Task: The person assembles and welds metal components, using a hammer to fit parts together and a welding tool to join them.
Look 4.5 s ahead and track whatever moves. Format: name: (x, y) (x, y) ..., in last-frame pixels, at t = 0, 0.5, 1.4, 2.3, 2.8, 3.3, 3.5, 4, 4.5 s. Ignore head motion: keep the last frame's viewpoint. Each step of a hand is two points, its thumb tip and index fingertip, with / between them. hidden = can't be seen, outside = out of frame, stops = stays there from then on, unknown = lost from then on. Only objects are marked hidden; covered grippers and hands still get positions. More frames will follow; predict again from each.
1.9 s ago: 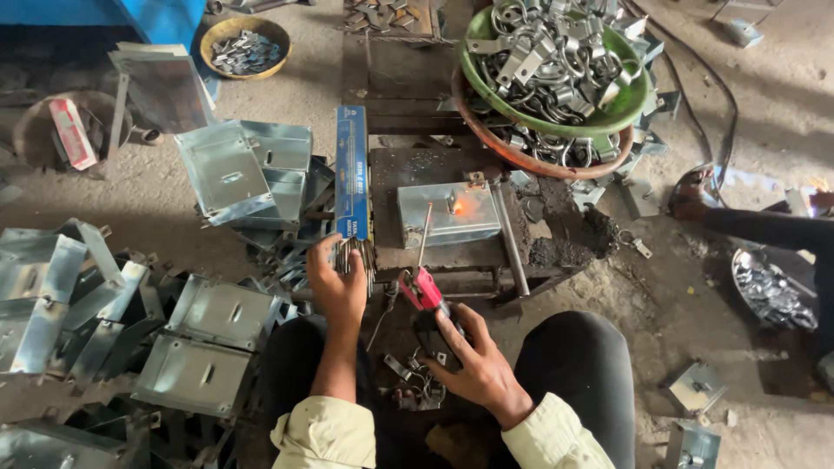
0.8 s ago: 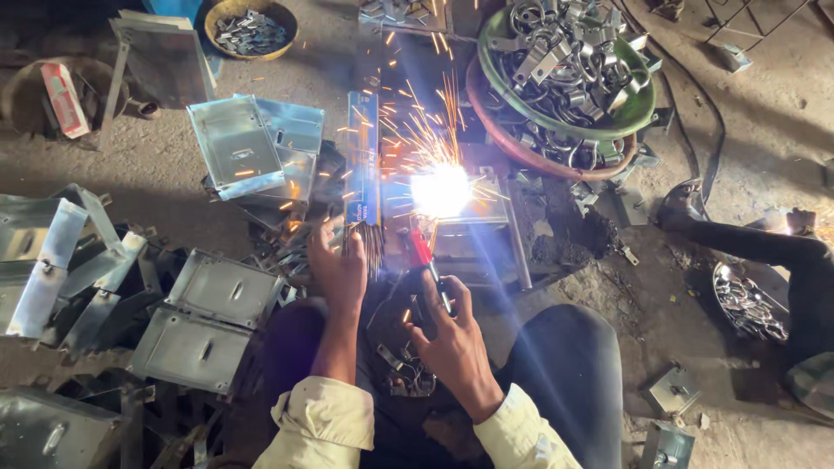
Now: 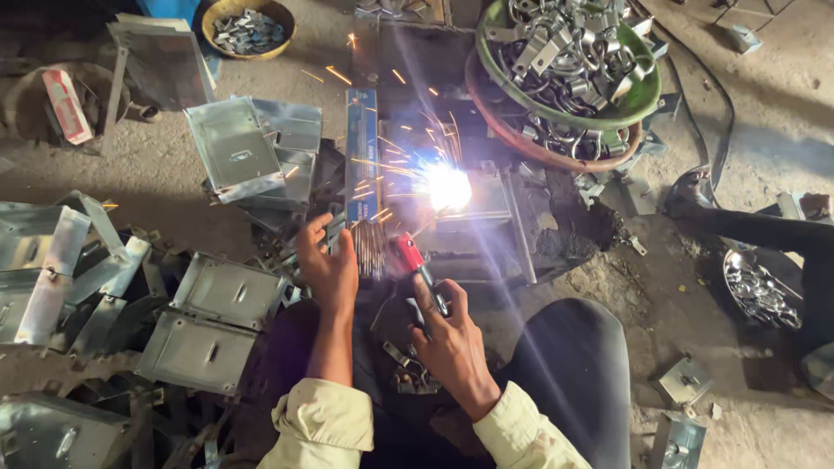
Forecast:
red and black welding electrode holder: (416, 268) (421, 285) (633, 376) (654, 388) stops
galvanized metal box: (464, 198) (464, 198) (456, 203) (745, 357) (750, 418) hidden hidden hidden hidden
galvanized metal box: (59, 434) (59, 434) (59, 434) (59, 434) (59, 434) (59, 434) (59, 434) (43, 432) (119, 338)
left hand: (347, 232)/(327, 219) (332, 231)/(314, 218) (412, 237)/(385, 170) (670, 420)/(659, 370) (406, 289)/(409, 274) (429, 287)/(423, 276) (343, 269)/(332, 257) (60, 444)/outside (78, 395)/(75, 388)
right hand: (416, 332)/(417, 277) (425, 326)/(436, 288) (645, 375)/(646, 372) (707, 403)/(712, 394) (763, 391)/(760, 383) (708, 169)/(696, 159) (484, 266)/(478, 254) (457, 288)/(458, 267) (475, 273)/(471, 255)

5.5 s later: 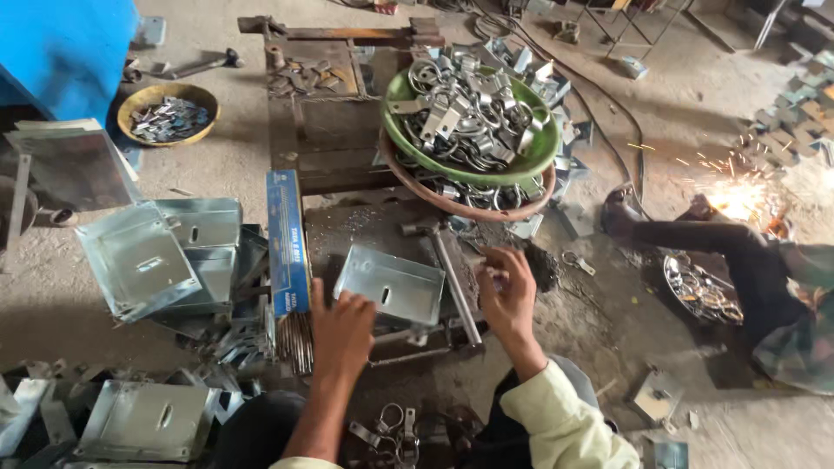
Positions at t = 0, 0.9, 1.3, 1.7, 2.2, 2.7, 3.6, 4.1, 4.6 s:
galvanized metal box: (390, 287) (412, 303) (411, 310) (411, 310) (411, 310) (410, 307) (414, 317) stops
metal ring latch with tab: hidden (493, 159) (431, 330) (391, 305) (411, 320) (409, 314) (411, 320) (413, 316) (419, 316)
metal-handled hammer: (452, 278) (452, 278) (452, 278) (452, 278) (452, 278) (452, 278) (440, 269) (450, 302) (552, 416)
left hand: (363, 321)/(375, 301) (457, 360)/(459, 339) (427, 337)/(417, 306) (383, 313)/(382, 311) (435, 336)/(407, 311) (420, 349)/(423, 336) (435, 379)/(422, 344) (417, 358)/(423, 341) (433, 370)/(426, 347)
right hand: (482, 268)/(482, 246) (482, 160)/(489, 143) (424, 326)/(422, 292) (416, 334)/(405, 331) (427, 324)/(424, 324) (411, 319)/(415, 309) (449, 305)/(459, 301) (452, 331)/(457, 330) (555, 403)/(552, 374)

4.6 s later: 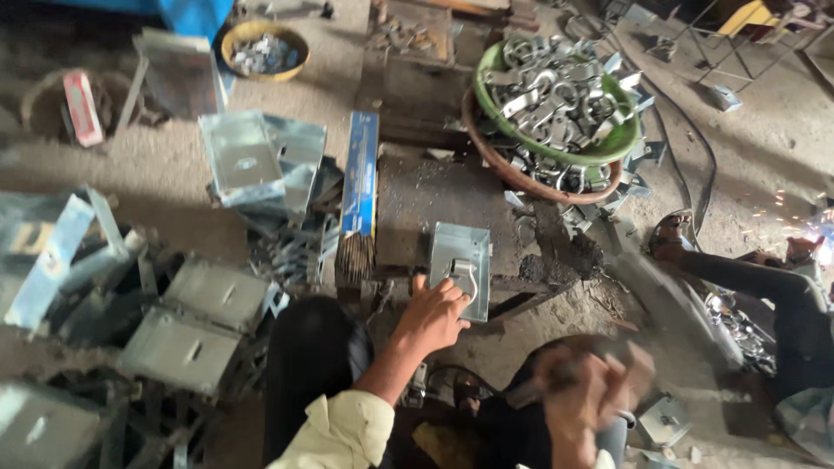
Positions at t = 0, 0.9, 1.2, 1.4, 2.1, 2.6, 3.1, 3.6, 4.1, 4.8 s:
red and black welding electrode holder: hidden hidden hidden hidden hidden hidden hidden hidden (627, 422) (692, 320)
galvanized metal box: (460, 268) (458, 267) (460, 266) (469, 249) (442, 218) (442, 210) (444, 213) (427, 211) (432, 215) (431, 221)
metal ring latch with tab: (464, 275) (463, 270) (458, 276) hidden hidden hidden hidden hidden (430, 202) (435, 211)
metal-handled hammer: (580, 369) (547, 291) (553, 261) (567, 314) (596, 316) (510, 236) (513, 259) (490, 249) stops
left hand: (467, 325)/(465, 303) (469, 326)/(467, 302) (471, 319)/(460, 307) (470, 244)/(456, 246) (448, 175)/(438, 197) (447, 169)/(436, 193) (448, 171)/(437, 192) (418, 240)/(414, 246) (438, 217)/(420, 182) (432, 212)/(436, 197)
right hand: (584, 361)/(586, 337) (538, 317)/(535, 288) (538, 284)/(557, 256) (548, 313)/(575, 283) (557, 336)/(593, 315) (497, 261)/(507, 238) (502, 254)/(512, 232) (581, 297)/(580, 280) (603, 402)/(621, 392) (707, 343)/(695, 310)

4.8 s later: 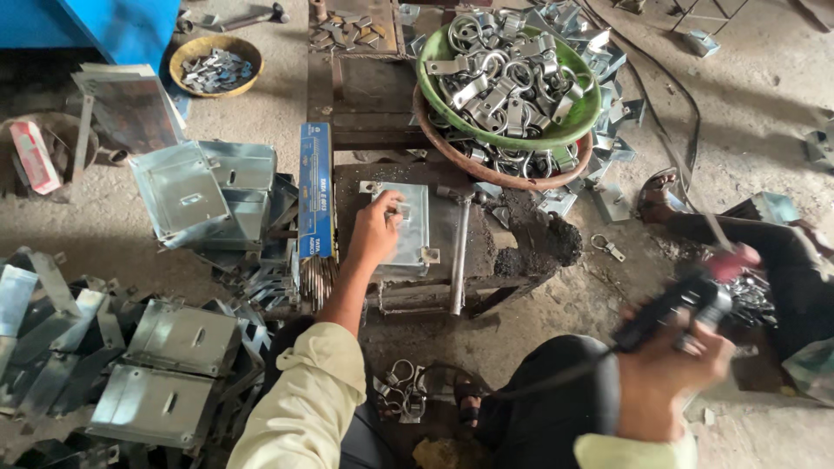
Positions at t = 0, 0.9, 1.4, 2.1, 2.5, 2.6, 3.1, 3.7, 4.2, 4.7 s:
red and black welding electrode holder: (684, 297) (509, 290) (489, 289) (485, 287) (484, 287) (488, 286) (490, 286) (509, 285) (665, 415) (623, 418)
left hand: (398, 212)/(400, 195) (402, 199)/(400, 197) (402, 204)/(403, 201) (404, 202)/(402, 200) (404, 203)/(403, 202) (399, 205)/(401, 198) (401, 203)/(405, 203) (397, 206)/(402, 203) (407, 205)/(404, 200) (441, 250)/(362, 237)
right hand: (698, 326)/(685, 288) (470, 321)/(516, 283) (455, 321)/(501, 283) (453, 319)/(498, 281) (452, 319)/(494, 278) (454, 319)/(492, 277) (458, 320)/(489, 279) (474, 314)/(509, 277) (662, 422)/(676, 411) (632, 390)/(634, 376)

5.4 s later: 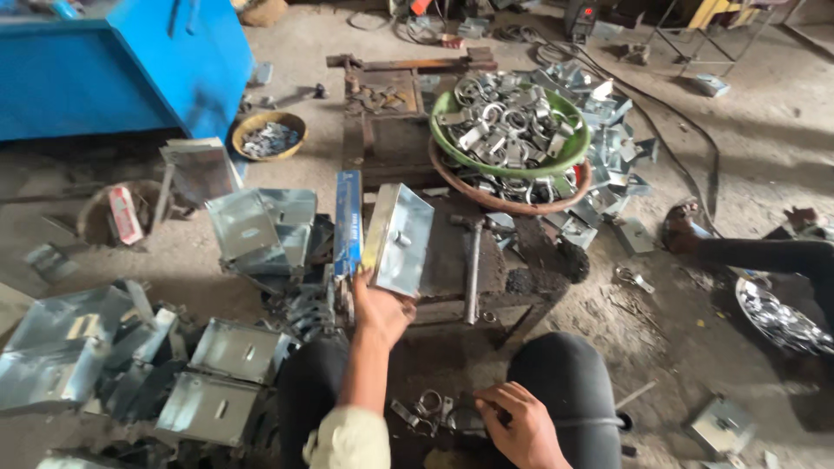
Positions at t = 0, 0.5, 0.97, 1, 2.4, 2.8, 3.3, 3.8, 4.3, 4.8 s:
red and black welding electrode holder: (624, 423) (624, 423) (624, 423) (624, 423) (624, 430) (597, 274) (482, 265) (502, 273) (495, 275) (500, 282)
galvanized metal box: (399, 240) (421, 285) (453, 291) (452, 291) (413, 246) stops
metal ring latch with tab: (403, 241) (417, 295) (456, 274) (456, 274) (415, 240) (424, 239) stops
left hand: (365, 268)/(390, 272) (374, 327)/(414, 311) (396, 321)/(462, 333) (399, 322)/(463, 334) (384, 280)/(369, 238) (394, 294)/(375, 257) (376, 299)/(360, 270) (372, 297)/(361, 275) (380, 303)/(372, 278) (379, 303)/(372, 275)
right hand: (481, 401)/(477, 389) (397, 362)/(410, 314) (466, 257)/(488, 229) (465, 256)/(486, 229) (655, 419)/(626, 428) (584, 293)/(600, 276) (460, 300)/(497, 264) (475, 305)/(512, 273) (472, 309)/(504, 275) (483, 309)/(507, 284)

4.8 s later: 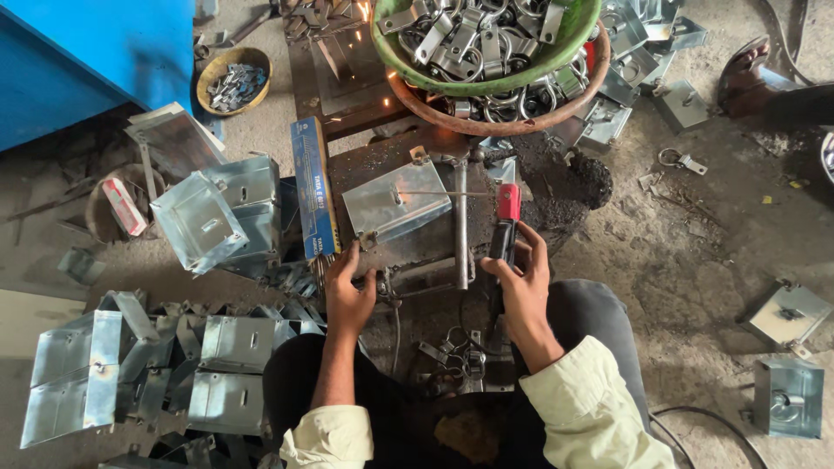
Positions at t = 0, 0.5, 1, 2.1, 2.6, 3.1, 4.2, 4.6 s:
red and black welding electrode holder: (504, 228) (495, 228) (505, 221) (496, 250) (345, 312) (329, 303) stops
metal ring latch with tab: (399, 194) hidden hidden (416, 195) (416, 195) hidden hidden hidden
left hand: (370, 270)/(355, 240) (369, 268)/(354, 241) (371, 265)/(353, 240) (353, 260)/(339, 244) (295, 269)/(286, 259) stops
right hand: (487, 265)/(517, 224) (471, 278)/(505, 224) (487, 266)/(516, 215) (504, 299)/(542, 232) (416, 349)/(382, 306) (405, 341)/(378, 296) (393, 341)/(366, 297) (393, 341)/(367, 295)

